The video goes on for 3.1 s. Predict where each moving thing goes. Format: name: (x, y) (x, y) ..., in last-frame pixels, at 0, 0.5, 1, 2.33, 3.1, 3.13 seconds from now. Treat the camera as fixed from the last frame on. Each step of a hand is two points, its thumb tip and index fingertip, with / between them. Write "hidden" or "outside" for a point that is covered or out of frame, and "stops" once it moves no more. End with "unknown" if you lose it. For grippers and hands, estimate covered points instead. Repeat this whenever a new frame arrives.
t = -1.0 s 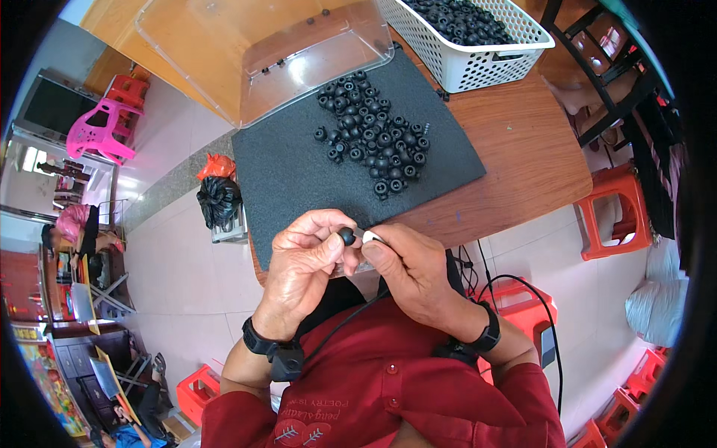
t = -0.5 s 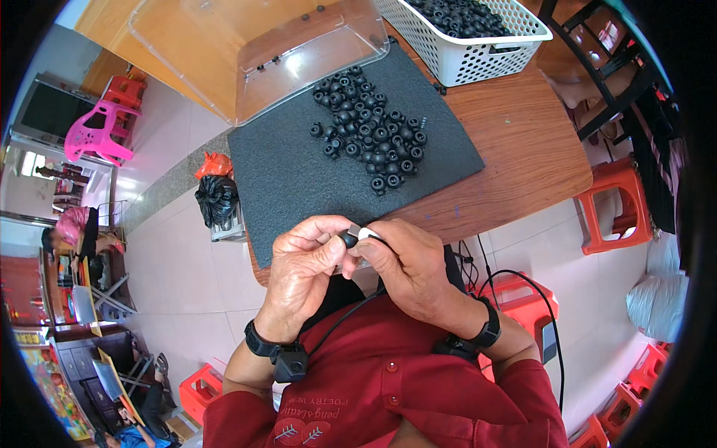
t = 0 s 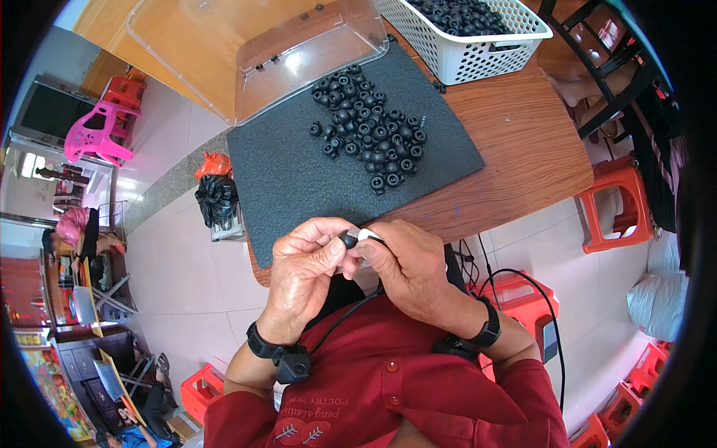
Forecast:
small black plastic knob: (348, 240) (350, 240) (350, 243) (353, 244) (347, 225) (346, 220)
white-handled trimming knife: (367, 235) (368, 236) (369, 238) (380, 236) (388, 233) (386, 235)
left hand: (335, 245)/(345, 233) (339, 246)/(346, 232) (337, 247)/(347, 235) (340, 253)/(351, 239) (333, 226)/(347, 223) (332, 219)/(345, 217)

